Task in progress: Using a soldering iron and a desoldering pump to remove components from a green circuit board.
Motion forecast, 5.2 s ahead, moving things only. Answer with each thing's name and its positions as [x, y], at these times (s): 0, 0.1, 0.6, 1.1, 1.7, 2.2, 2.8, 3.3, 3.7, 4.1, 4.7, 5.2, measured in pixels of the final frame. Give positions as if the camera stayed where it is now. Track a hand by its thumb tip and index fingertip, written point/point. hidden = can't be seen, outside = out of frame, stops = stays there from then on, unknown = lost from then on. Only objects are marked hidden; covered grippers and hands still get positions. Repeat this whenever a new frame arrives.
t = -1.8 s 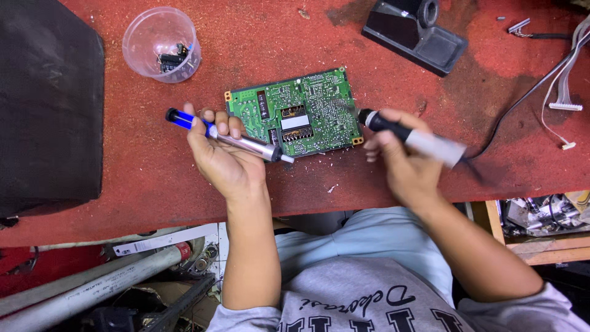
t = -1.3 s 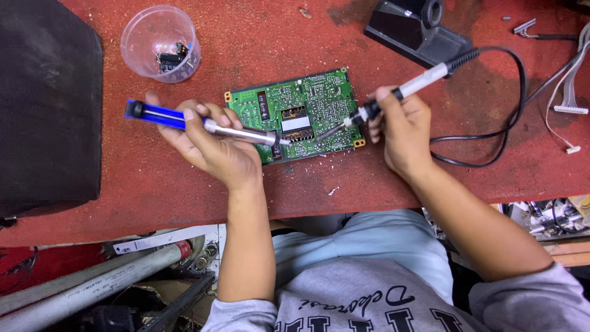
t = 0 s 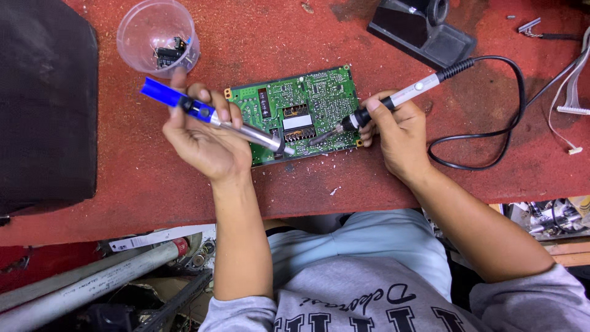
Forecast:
blue and silver desoldering pump: [219, 120] [219, 113] [212, 107] [224, 113] [233, 119] [251, 113] [277, 111] [221, 112] [221, 116] [222, 132] [222, 128] [228, 115]
soldering iron: [389, 103] [388, 103] [388, 103] [388, 103] [388, 103] [397, 101] [407, 100] [387, 106] stops
left hand: [175, 109]/[182, 72] [192, 97]/[186, 70] [175, 97]/[165, 72] [173, 106]/[203, 71] [187, 103]/[225, 90] [218, 102]/[258, 87] [297, 114]/[278, 76] [216, 101]/[191, 72] [202, 106]/[193, 72] [152, 124]/[216, 136] [191, 111]/[176, 75] [191, 109]/[202, 74]
right hand: [371, 100]/[367, 105] [369, 101]/[365, 104] [370, 101]/[364, 104] [372, 101]/[365, 104] [370, 101]/[364, 105] [382, 97]/[374, 101] [392, 96]/[383, 99] [371, 104]/[364, 105] stops

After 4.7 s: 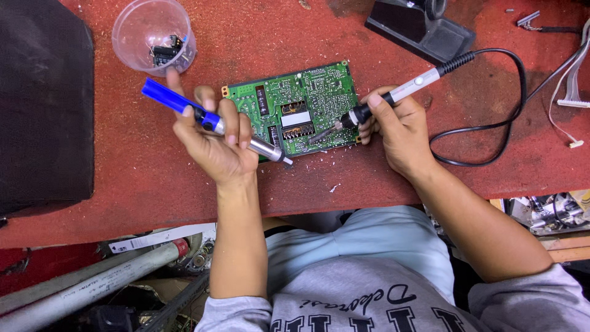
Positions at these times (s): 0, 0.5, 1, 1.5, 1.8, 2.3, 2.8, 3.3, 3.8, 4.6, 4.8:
blue and silver desoldering pump: [219, 125] [225, 112] [227, 104] [220, 107] [217, 114] [221, 114] [231, 111] [251, 109] [270, 105] [216, 108] [216, 109]
soldering iron: [388, 98] [386, 99] [388, 98] [388, 100] [388, 100] [389, 99] [389, 99] [398, 98] [408, 95] [388, 102] [388, 102]
left hand: [187, 108]/[171, 73] [187, 106]/[198, 71] [221, 94]/[193, 63] [202, 99]/[198, 64] [170, 112]/[219, 83] [176, 111]/[226, 87] [191, 107]/[238, 84] [226, 106]/[266, 87] [292, 108]/[285, 74] [191, 100]/[201, 66] [188, 100]/[204, 68]
right hand: [372, 96]/[363, 98] [370, 96]/[363, 100] [371, 96]/[364, 100] [371, 98]/[363, 100] [372, 99]/[364, 104] [371, 98]/[366, 104] [371, 98]/[364, 102] [381, 93]/[372, 96] [395, 90]/[384, 94] [370, 100]/[362, 103] [370, 99]/[362, 102]

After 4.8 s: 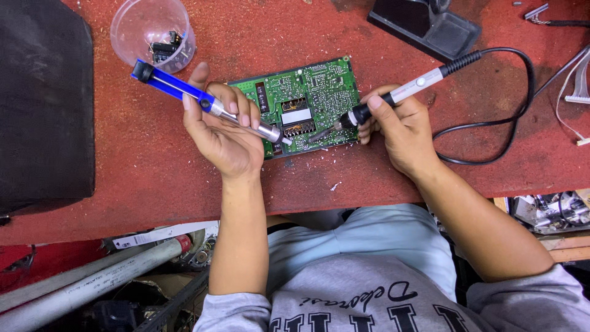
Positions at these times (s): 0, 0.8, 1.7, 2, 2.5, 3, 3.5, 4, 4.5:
blue and silver desoldering pump: [214, 107] [218, 128] [228, 106] [236, 104] [238, 104] [265, 105] [217, 109] stops
soldering iron: [390, 99] [391, 97] [392, 96] [391, 98] [393, 96] [406, 92] [388, 96] stops
left hand: [186, 98]/[202, 65] [144, 116]/[215, 142] [219, 103]/[207, 61] [244, 106]/[218, 61] [248, 106]/[224, 61] [288, 109]/[256, 62] [207, 97]/[181, 66] [203, 95]/[182, 64] [208, 95]/[190, 64]
right hand: [372, 96]/[363, 98] [372, 96]/[364, 99] [374, 95]/[366, 98] [372, 97]/[364, 99] [373, 96]/[365, 98] [391, 89]/[382, 93] [371, 96]/[365, 101] stops

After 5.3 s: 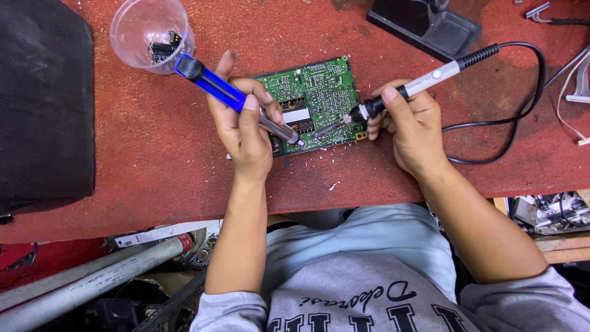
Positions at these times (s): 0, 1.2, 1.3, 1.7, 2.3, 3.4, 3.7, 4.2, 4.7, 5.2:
blue and silver desoldering pump: [245, 105] [206, 134] [209, 129] [201, 130] [203, 130] [208, 124] [202, 117] [202, 118] [203, 117] [212, 129]
soldering iron: [401, 92] [396, 94] [397, 92] [389, 93] [410, 82] [381, 108] stops
left hand: [251, 98]/[227, 61] [166, 125]/[164, 85] [162, 122]/[169, 83] [150, 119]/[163, 89] [150, 122]/[167, 88] [164, 119]/[176, 87] [158, 108]/[170, 79] [159, 110]/[170, 81] [149, 114]/[175, 81] [133, 109]/[197, 136]
right hand: [388, 90]/[377, 97] [378, 95]/[372, 96] [380, 92]/[369, 95] [378, 88]/[363, 101] [415, 72]/[392, 77] [362, 113]/[355, 105] stops

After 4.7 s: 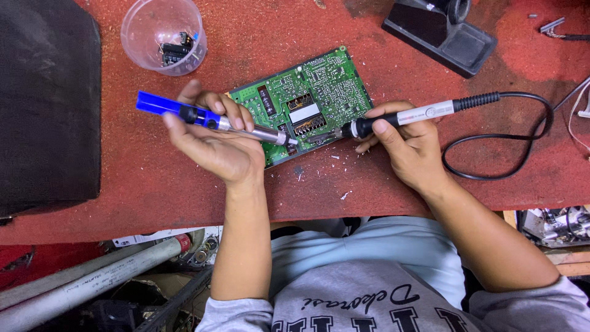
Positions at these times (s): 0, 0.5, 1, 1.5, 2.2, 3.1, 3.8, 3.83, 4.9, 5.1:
blue and silver desoldering pump: [219, 123] [230, 137] [226, 123] [217, 107] [214, 101] [253, 98] [229, 110] [228, 111] [222, 115] [226, 130]
soldering iron: [396, 119] [398, 119] [399, 119] [397, 117] [398, 116] [413, 113] [402, 118] stops
left hand: [165, 120]/[192, 86] [151, 114]/[215, 144] [173, 109]/[208, 101] [202, 93]/[184, 69] [194, 94]/[195, 72] [264, 98]/[240, 60] [217, 109]/[203, 71] [214, 109]/[200, 71] [182, 121]/[220, 85] [151, 131]/[228, 145]
right hand: [378, 123]/[370, 114] [379, 125]/[372, 114] [380, 122]/[372, 114] [379, 120]/[370, 113] [379, 118]/[370, 111] [395, 116]/[384, 109] [383, 120]/[374, 113] [382, 120]/[373, 113] [378, 126]/[370, 117] [379, 126]/[371, 117]

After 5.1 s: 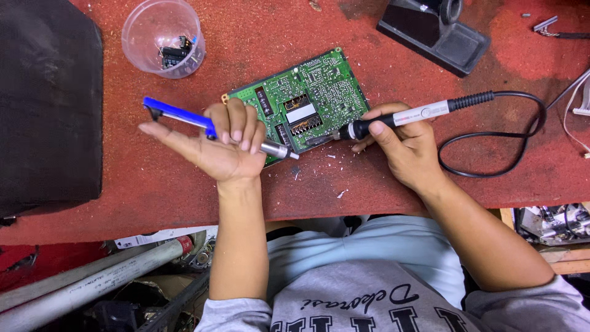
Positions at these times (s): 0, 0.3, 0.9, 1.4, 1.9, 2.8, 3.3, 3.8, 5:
blue and silver desoldering pump: [221, 129] [222, 134] [219, 130] [218, 121] [224, 115] [262, 106] [220, 110] [218, 110] [223, 147]
soldering iron: [393, 120] [393, 120] [390, 121] [391, 122] [391, 123] [410, 114] [391, 122] stops
left hand: [149, 131]/[224, 145] [147, 128]/[220, 152] [181, 112]/[189, 71] [170, 117]/[191, 75] [200, 112]/[207, 80] [277, 102]/[258, 64] [211, 103]/[190, 68] [203, 106]/[190, 69] [139, 159]/[224, 164]
right hand: [373, 125]/[365, 116] [373, 125]/[366, 117] [372, 126]/[364, 118] [370, 128]/[365, 118] [369, 127]/[364, 118] [389, 116]/[379, 109] [371, 128]/[366, 117] [373, 128]/[367, 117] [371, 134]/[365, 122]

